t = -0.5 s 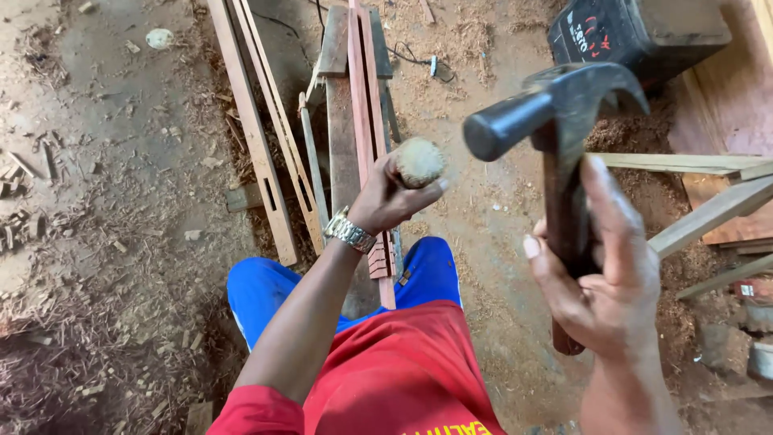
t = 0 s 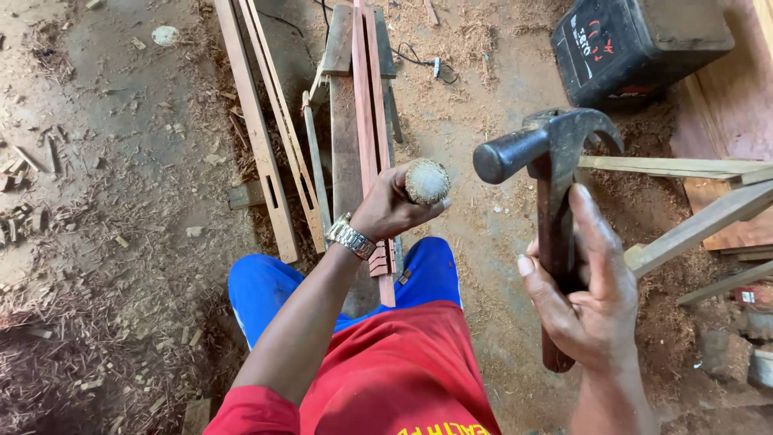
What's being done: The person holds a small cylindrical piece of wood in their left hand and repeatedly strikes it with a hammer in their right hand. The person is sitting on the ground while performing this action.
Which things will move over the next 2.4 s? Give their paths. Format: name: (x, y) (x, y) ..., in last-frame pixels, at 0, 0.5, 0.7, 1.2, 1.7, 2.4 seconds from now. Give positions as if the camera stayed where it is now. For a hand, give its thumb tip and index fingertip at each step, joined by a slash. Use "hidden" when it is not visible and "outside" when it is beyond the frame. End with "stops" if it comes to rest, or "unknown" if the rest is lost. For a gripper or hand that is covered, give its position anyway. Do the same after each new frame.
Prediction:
claw hammer with dark wooden handle: (554, 193) (515, 214) (462, 218) (519, 207) (537, 206) (450, 215)
chisel with cylindrical wooden handle: (423, 184) (417, 198) (413, 203) (420, 192) (423, 193) (405, 200)
left hand: (446, 207)/(442, 182) (438, 225)/(437, 200) (436, 226)/(440, 191) (444, 217)/(442, 187) (441, 217)/(438, 186) (426, 214)/(424, 197)
right hand: (524, 262)/(583, 194) (497, 276)/(538, 223) (471, 273)/(479, 217) (501, 263)/(532, 220) (504, 267)/(536, 220) (462, 270)/(467, 207)

